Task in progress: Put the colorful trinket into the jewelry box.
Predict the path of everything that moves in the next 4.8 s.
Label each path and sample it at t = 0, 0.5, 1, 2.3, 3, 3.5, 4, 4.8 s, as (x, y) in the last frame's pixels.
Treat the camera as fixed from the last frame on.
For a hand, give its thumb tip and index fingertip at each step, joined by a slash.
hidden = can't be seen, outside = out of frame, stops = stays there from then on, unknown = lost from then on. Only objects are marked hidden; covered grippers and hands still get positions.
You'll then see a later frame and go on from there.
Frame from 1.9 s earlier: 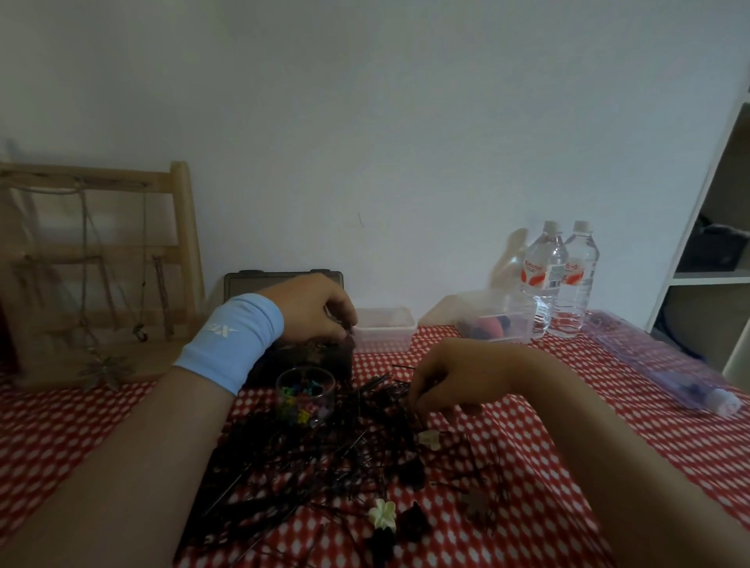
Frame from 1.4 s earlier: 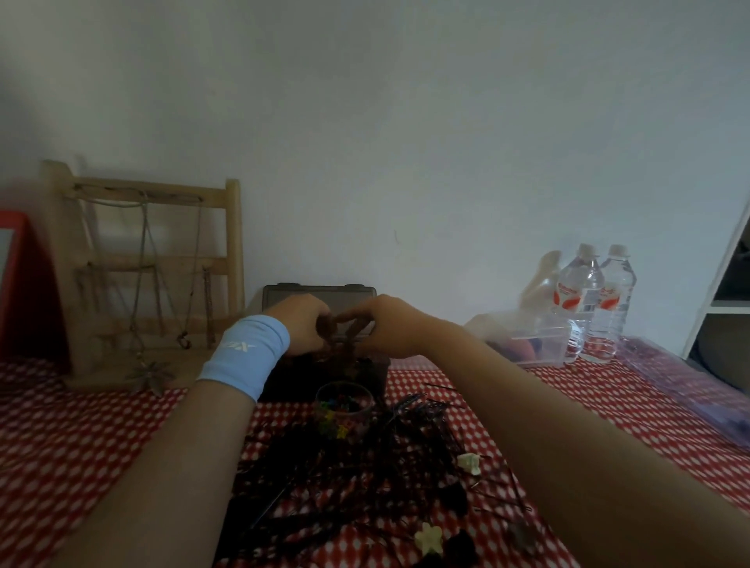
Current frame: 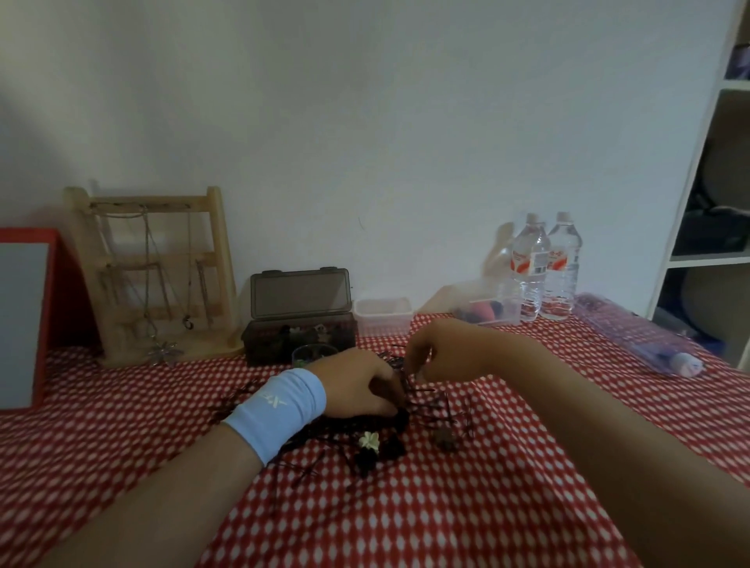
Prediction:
cream flower hair clip: (369, 442) (369, 442) (371, 441) hidden hidden (313, 328) stops
black flower hair clip: (393, 447) (393, 447) (390, 452) (342, 353) hidden hidden hidden hidden
black flower hair clip: (366, 460) (366, 460) (364, 460) (320, 352) hidden hidden hidden hidden
left hand: (401, 410)/(409, 402) (395, 415)/(398, 400) (369, 436)/(380, 432) (309, 352)/(313, 346) (302, 317)/(305, 300) (374, 377)/(367, 377) (394, 386)/(400, 372) (333, 365)/(303, 339)
right hand: (421, 377)/(405, 376) (434, 450)/(427, 436) (393, 444)/(377, 436) (344, 347)/(341, 346) (325, 318)/(309, 301) (392, 402)/(384, 394) (411, 360)/(389, 354) (308, 345)/(308, 330)

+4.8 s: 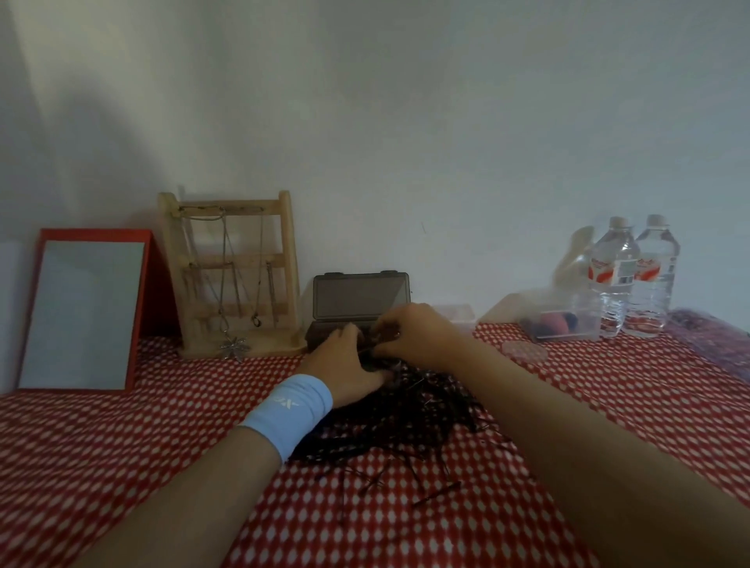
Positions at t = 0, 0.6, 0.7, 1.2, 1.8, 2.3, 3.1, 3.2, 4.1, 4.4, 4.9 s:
small round clear tub of colorful trinkets: (377, 365) (274, 365) (273, 368) (269, 372) stops
pile of black hairpins: (393, 419) (393, 419) (393, 419) (382, 430) (413, 420) (418, 428) (390, 429) (390, 429) (390, 429) (390, 429) (410, 431)
left hand: (396, 371)/(365, 343) (298, 370)/(291, 348) (289, 368)/(269, 339) (387, 412)/(384, 368) (413, 437)/(400, 379) (441, 406)/(424, 363) (372, 354)/(375, 343) (367, 355)/(374, 341) (370, 345)/(392, 339) (380, 366)/(402, 358) (461, 412)/(448, 368)
right hand: (372, 349)/(371, 334) (357, 366)/(352, 366) (336, 386)/(337, 373) (377, 396)/(367, 388) (427, 406)/(429, 370) (451, 374)/(444, 366) (439, 348)/(405, 343) (432, 356)/(399, 348) (409, 357)/(393, 362) (429, 359)/(398, 369) (496, 425)/(475, 382)

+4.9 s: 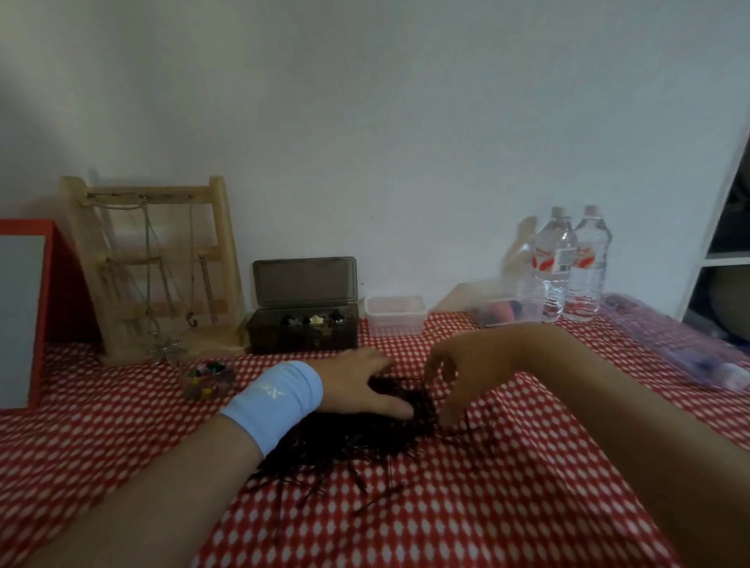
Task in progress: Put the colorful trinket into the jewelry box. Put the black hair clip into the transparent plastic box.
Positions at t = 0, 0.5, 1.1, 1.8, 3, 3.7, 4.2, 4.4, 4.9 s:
pile of black hairpins: (357, 430) (377, 422) (375, 415) (333, 417) (295, 427) (353, 424) stops
left hand: (407, 408)/(397, 362) (384, 452)/(394, 391) (371, 481)/(366, 466) (276, 511)/(314, 481) (233, 440)/(243, 430) (354, 319)/(358, 311) (383, 317)/(380, 291) (385, 309)/(384, 287) (387, 299)/(386, 289)
right hand: (440, 420)/(422, 375) (446, 432)/(414, 399) (474, 461)/(446, 428) (406, 446)/(371, 439) (252, 443)/(253, 422) (388, 310)/(372, 302) (397, 317)/(390, 295) (399, 301)/(392, 285) (407, 297)/(403, 286)

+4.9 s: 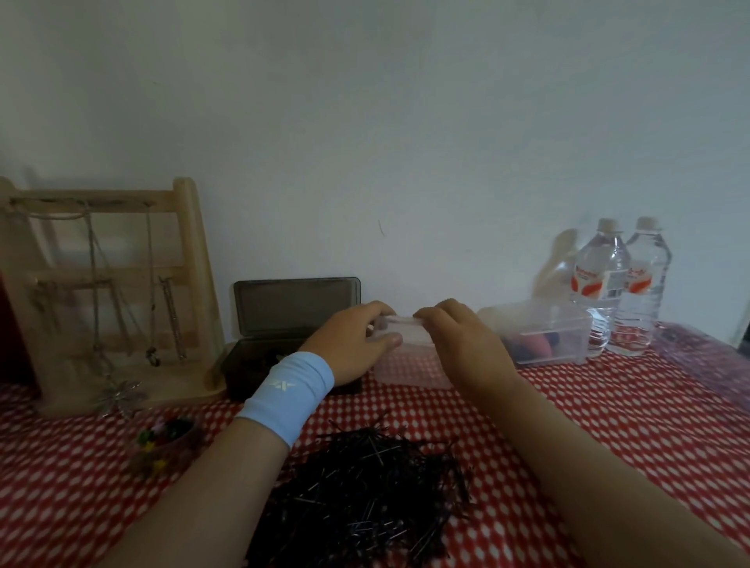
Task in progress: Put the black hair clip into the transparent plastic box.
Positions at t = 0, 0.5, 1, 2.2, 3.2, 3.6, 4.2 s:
bunch of black hairpins: hidden hidden hidden hidden (352, 440) (348, 444) (351, 409)
left hand: (401, 334)/(398, 320) (382, 315)/(387, 324) (376, 323)/(376, 305) (355, 368)/(345, 375) (339, 448)/(338, 442) (341, 452)/(338, 452) (316, 469)/(304, 467)
right hand: (425, 332)/(419, 316) (409, 352)/(414, 319) (416, 345)/(409, 364) (362, 382)/(356, 385) (346, 458)/(338, 444) (346, 463)/(328, 448) (352, 415)/(347, 411)

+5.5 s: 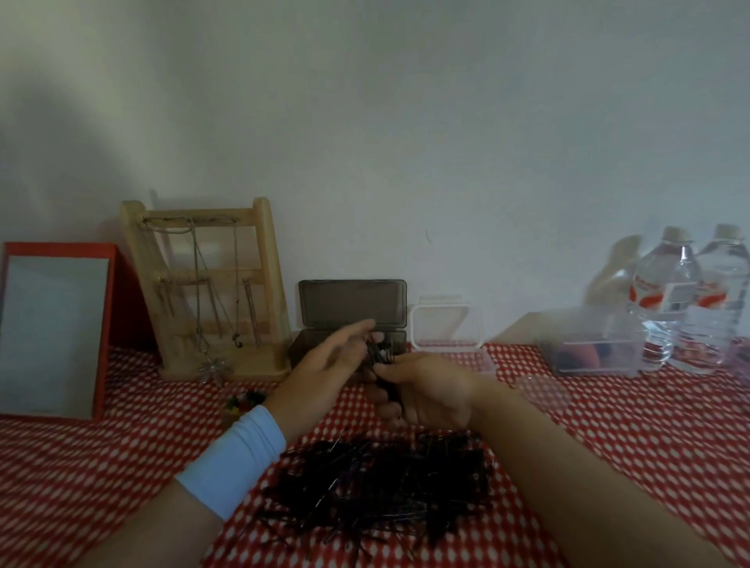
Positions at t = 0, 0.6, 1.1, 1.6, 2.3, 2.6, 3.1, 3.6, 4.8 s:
bunch of black hairpins: (384, 372) (370, 379) (363, 355) (378, 333) (400, 327) (404, 272) (416, 276) (437, 352) (423, 386)
left hand: (368, 336)/(379, 321) (368, 340)/(386, 333) (396, 324)/(420, 321) (395, 320)/(413, 322) (400, 320)/(421, 313) (389, 281)/(412, 289) (392, 291)/(407, 311) (428, 359)/(444, 341) (384, 426)/(416, 420)
right hand: (371, 371)/(371, 383) (367, 393)/(360, 393) (374, 356)/(359, 359) (390, 343)/(381, 349) (401, 346)/(395, 345) (409, 283)/(403, 278) (420, 291)/(406, 289) (442, 369)/(442, 371) (448, 484)/(407, 438)

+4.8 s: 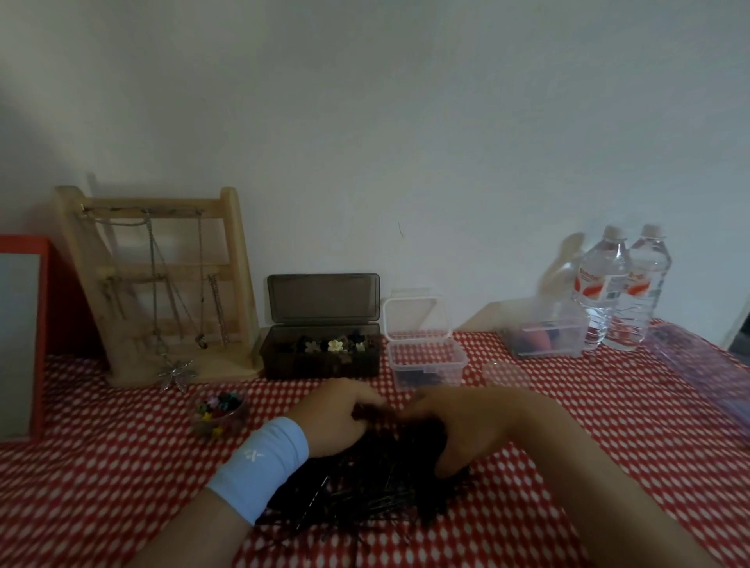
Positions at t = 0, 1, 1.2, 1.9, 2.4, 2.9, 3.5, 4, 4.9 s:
bunch of black hairpins: hidden (432, 398) (425, 386) (401, 430) (404, 428) (401, 417) (389, 391) (389, 388) (378, 379)
left hand: (368, 419)/(399, 411) (396, 436)/(397, 436) (390, 441)/(389, 435) (375, 442)/(374, 428) (366, 430)/(372, 414) (358, 433)/(360, 408) (380, 398)/(373, 415) (366, 393)/(365, 410) (372, 376)/(379, 375)
right hand: (435, 468)/(391, 429) (437, 400)/(431, 408) (429, 386)/(423, 396) (390, 446)/(388, 425) (401, 438)/(381, 422) (396, 430)/(383, 411) (379, 402)/(373, 387) (387, 394)/(374, 381) (380, 392)/(377, 375)

